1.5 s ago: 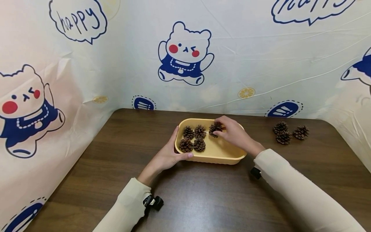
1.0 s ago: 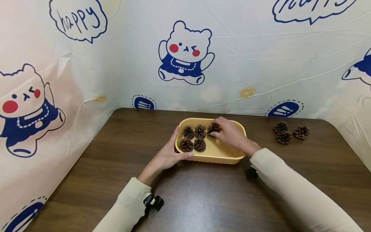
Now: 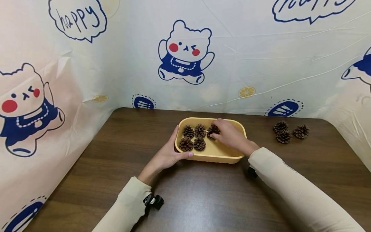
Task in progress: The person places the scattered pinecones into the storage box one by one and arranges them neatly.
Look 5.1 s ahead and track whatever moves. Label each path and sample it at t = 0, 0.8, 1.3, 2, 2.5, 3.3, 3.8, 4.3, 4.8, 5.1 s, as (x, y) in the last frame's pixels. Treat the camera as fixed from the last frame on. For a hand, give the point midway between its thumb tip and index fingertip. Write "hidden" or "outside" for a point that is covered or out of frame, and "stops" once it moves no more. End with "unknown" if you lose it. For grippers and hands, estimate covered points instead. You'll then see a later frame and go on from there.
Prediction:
right hand: (205, 131) (205, 130) (207, 130) (212, 125) (216, 123) (231, 118) (247, 116) (262, 116) (279, 116) (287, 117)

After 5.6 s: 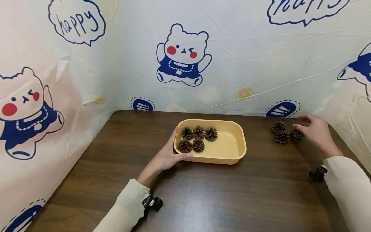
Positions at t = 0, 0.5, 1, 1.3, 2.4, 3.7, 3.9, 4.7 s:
brown pinecone: (297, 134) (297, 134) (298, 132) (299, 131) (302, 129) (296, 114) (293, 113) (278, 110)
right hand: (292, 120) (294, 123) (295, 126) (296, 127) (298, 125) (288, 111) (284, 109) (269, 108)

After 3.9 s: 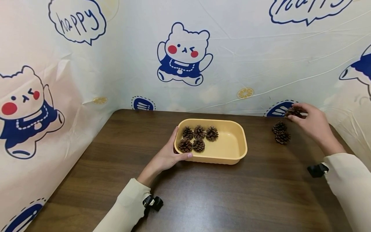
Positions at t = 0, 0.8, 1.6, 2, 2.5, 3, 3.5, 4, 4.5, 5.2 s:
brown pinecone: (295, 113) (280, 110) (257, 114) (244, 118) (233, 125) (226, 131) (219, 136) (215, 139) (214, 142) (213, 144)
right hand: (286, 109) (270, 108) (248, 112) (236, 116) (227, 122) (220, 129) (212, 135) (208, 139) (206, 141) (205, 143)

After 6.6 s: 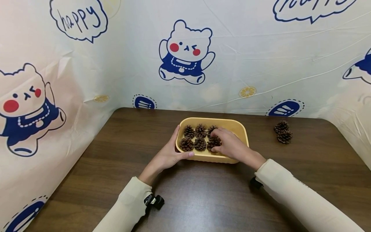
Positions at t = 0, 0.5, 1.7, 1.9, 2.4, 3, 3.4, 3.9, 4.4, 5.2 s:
right hand: (206, 143) (206, 143) (212, 137) (214, 134) (222, 127) (236, 119) (248, 115) (260, 114) (268, 116) (275, 118)

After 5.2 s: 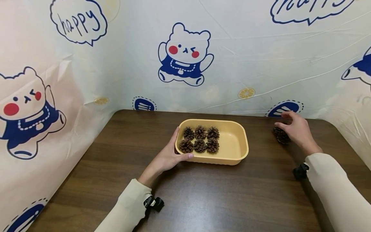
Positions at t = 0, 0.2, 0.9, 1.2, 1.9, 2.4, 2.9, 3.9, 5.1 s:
brown pinecone: (279, 130) (279, 130) (281, 128) (282, 128) (282, 127) (282, 126) (282, 125) (282, 124) (285, 119)

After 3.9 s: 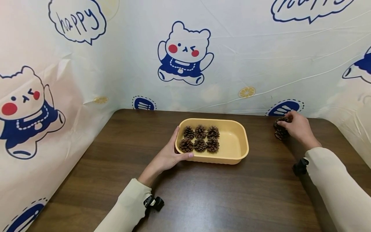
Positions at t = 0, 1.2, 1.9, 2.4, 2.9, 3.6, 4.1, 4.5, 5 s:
brown pinecone: (282, 123) (285, 119) (282, 112) (271, 109) (263, 109) (252, 112) (243, 118) (236, 124) (231, 128)
right hand: (278, 120) (278, 118) (272, 110) (261, 107) (254, 106) (244, 110) (236, 116) (230, 121) (224, 125)

